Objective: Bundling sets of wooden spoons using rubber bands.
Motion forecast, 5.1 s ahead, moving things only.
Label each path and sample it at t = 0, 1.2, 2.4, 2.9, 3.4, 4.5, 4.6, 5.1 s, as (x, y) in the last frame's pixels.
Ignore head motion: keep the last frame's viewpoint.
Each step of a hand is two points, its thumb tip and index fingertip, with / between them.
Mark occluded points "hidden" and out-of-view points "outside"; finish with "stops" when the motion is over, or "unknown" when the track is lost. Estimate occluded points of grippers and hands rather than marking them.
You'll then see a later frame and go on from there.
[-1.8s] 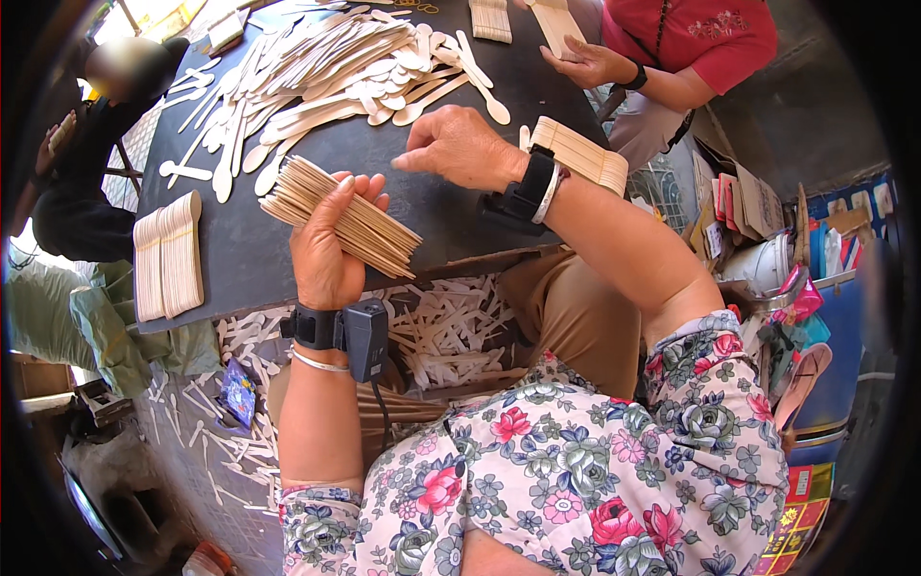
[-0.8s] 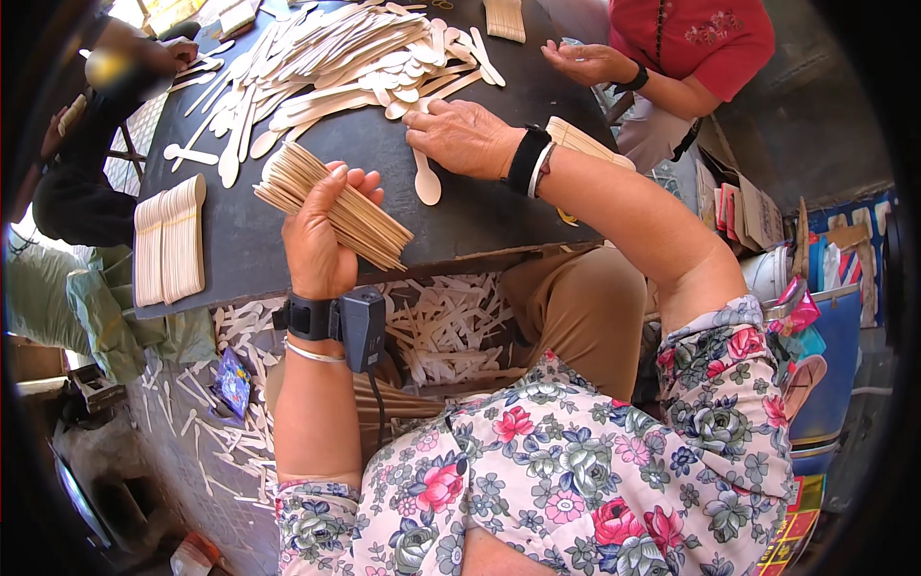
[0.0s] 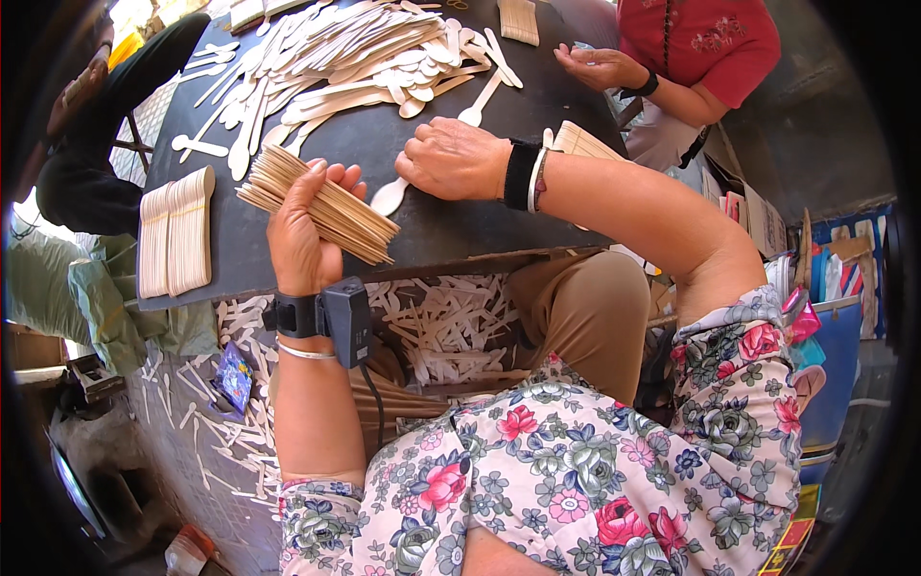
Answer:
stack of wooden spoons: (319, 206) (343, 207) (351, 205) (344, 206) (343, 204) (335, 201) (335, 197) (338, 190)
wooden spoon: (484, 96) (484, 96) (373, 175) hidden hidden hidden hidden hidden
wooden spoon: hidden hidden hidden hidden hidden (363, 105) (345, 131) (349, 164)
left hand: (319, 169)/(322, 167) (348, 170)/(352, 166) (366, 172)/(365, 166) (354, 173)/(358, 167) (345, 167)/(350, 166) (338, 168)/(342, 161) (335, 166)/(340, 157) (358, 165)/(350, 146)
right hand: (423, 174)/(424, 165) (404, 197)/(383, 167) (384, 174)/(370, 159) (386, 163)/(363, 147) (467, 52)/(485, 49) (417, 134)/(412, 145) (405, 158)/(402, 171) (411, 181)/(414, 193)

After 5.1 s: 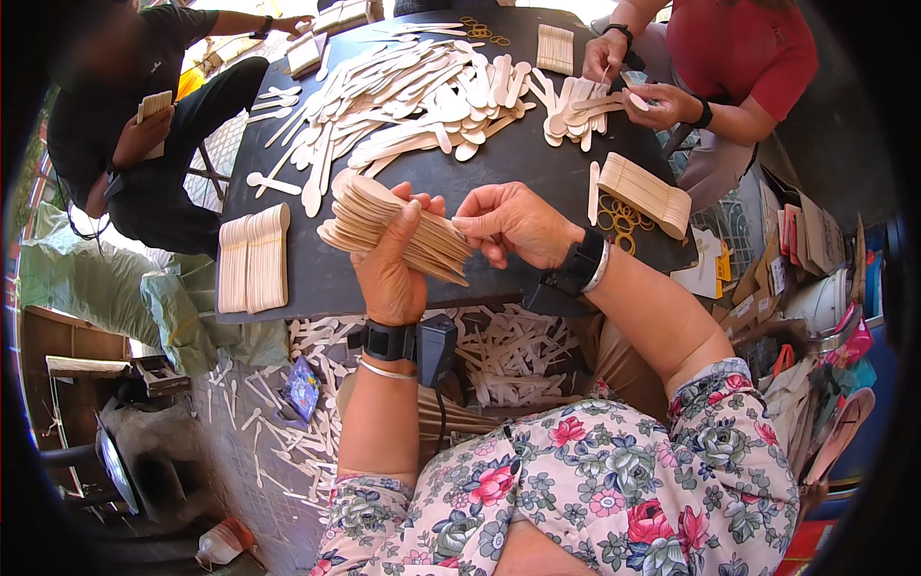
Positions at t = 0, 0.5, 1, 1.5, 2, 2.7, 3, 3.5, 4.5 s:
stack of wooden spoons: (396, 230) (391, 232) (393, 231) (406, 237) (374, 225) (428, 228) (449, 234) (450, 237) (456, 236)
wooden spoon: hidden hidden hidden hidden (443, 170) (451, 192) hidden hidden hidden
left hand: (411, 209)/(405, 191) (386, 203)/(387, 196) (393, 200)/(395, 192) (407, 207)/(410, 200) (413, 210)/(398, 197) (453, 224)/(442, 205) (494, 245)/(474, 229) (490, 245)/(469, 221) (493, 258)/(468, 214)
right hand: (460, 221)/(464, 231) (621, 170)/(554, 180) (473, 109)/(475, 98) (491, 137)/(491, 139) (477, 164)/(482, 172) (471, 212)/(458, 197) (475, 248)/(441, 173) (452, 270)/(427, 217) (456, 279)/(428, 234)

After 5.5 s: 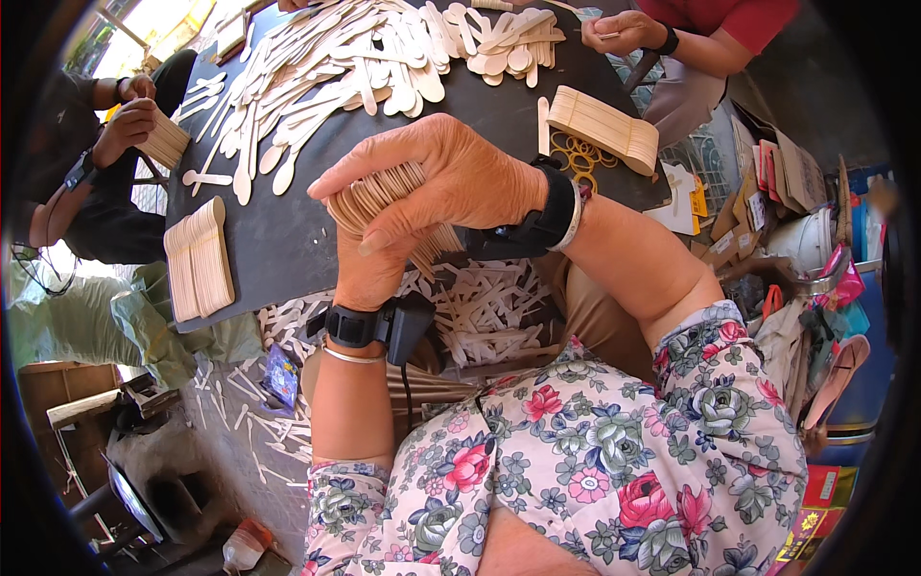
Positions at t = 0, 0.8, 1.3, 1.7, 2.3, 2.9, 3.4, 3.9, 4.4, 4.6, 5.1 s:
stack of wooden spoons: (386, 209) (365, 224) (351, 199) (338, 201) (341, 201) (345, 208) (337, 208) (324, 211) (336, 205) stops
left hand: (431, 216)/(407, 181) (414, 223)/(387, 190) (359, 172)/(360, 156) (348, 169)/(349, 156) (346, 169)/(350, 158) (329, 173)/(347, 161) (318, 175)/(333, 175) (297, 174)/(310, 180) (326, 167)/(333, 170) (334, 166)/(340, 167) (334, 169)/(341, 168)
right hand: (368, 242)/(330, 201) (352, 262)/(345, 233) (370, 176)/(357, 146) (383, 252)/(381, 237) (377, 247)/(383, 245) (372, 250)/(389, 249) (361, 255)/(385, 247) (385, 91)/(414, 93) (430, 70)/(428, 68) (437, 74)/(435, 72) (453, 92)/(453, 77)

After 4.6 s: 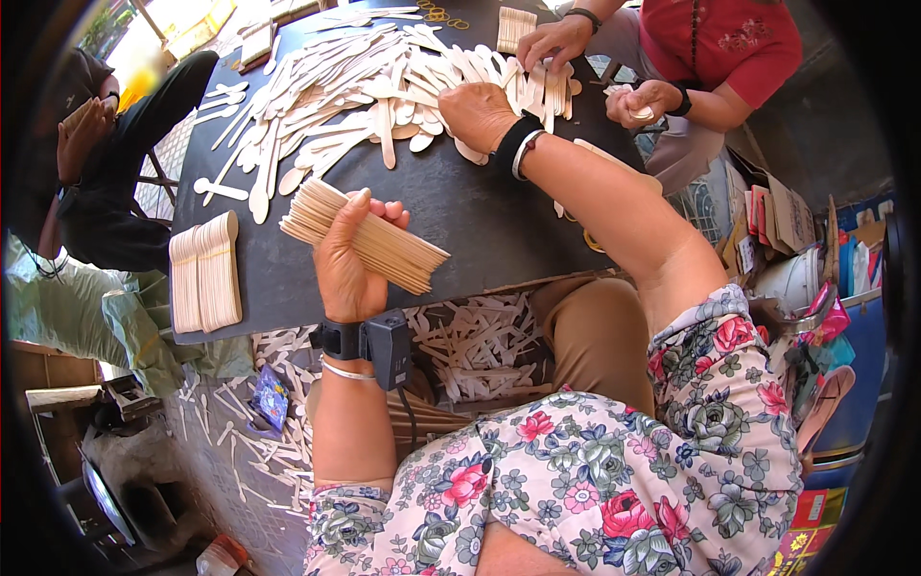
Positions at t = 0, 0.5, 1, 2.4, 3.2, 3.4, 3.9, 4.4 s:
stack of wooden spoons: (364, 236) (364, 237) (368, 238) (345, 231) (364, 239) (366, 239) (364, 236) (355, 221)
wooden spoon: hidden (454, 111) (455, 128) (358, 201) hidden hidden hidden hidden
wooden spoon: hidden hidden hidden (448, 141) (448, 141) (448, 141) (448, 146) (434, 170)
left hand: (362, 198)/(366, 199) (360, 200)/(366, 199) (366, 201)/(370, 199) (343, 198)/(337, 184) (353, 204)/(360, 199) (358, 201)/(367, 206) (362, 200)/(364, 198) (384, 205)/(371, 203)
right hand: (459, 114)/(456, 112) (476, 136)/(476, 120) (493, 151)/(484, 140) (438, 216)/(422, 212) (420, 239)/(411, 234) (421, 225)/(421, 227) (473, 164)/(487, 157) (463, 155)/(451, 137)

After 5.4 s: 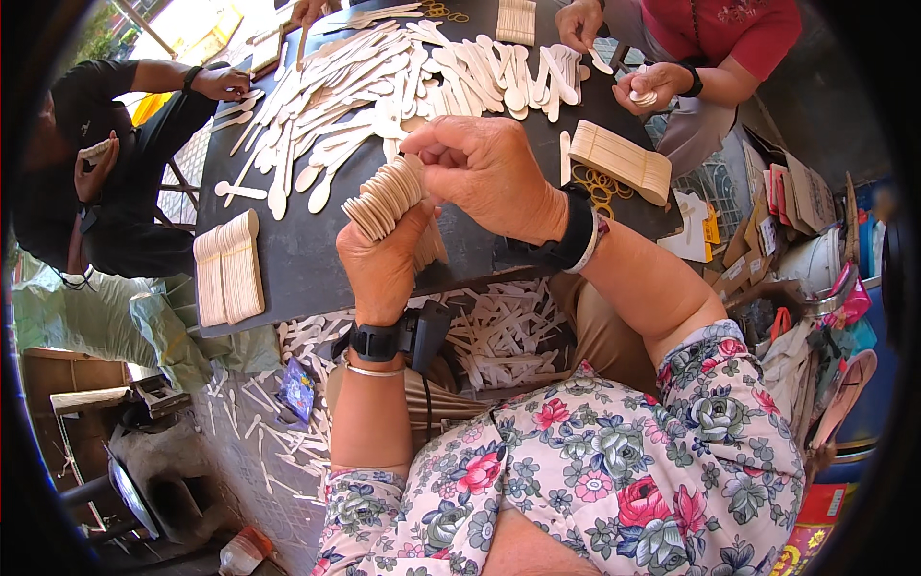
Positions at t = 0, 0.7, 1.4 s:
stack of wooden spoons: (391, 206) (399, 226) (360, 225)
left hand: (429, 205)/(421, 191) (439, 220)/(429, 189) (380, 198)/(371, 192)
right hand: (433, 164)/(413, 149) (431, 225)/(403, 184) (460, 160)/(485, 145)

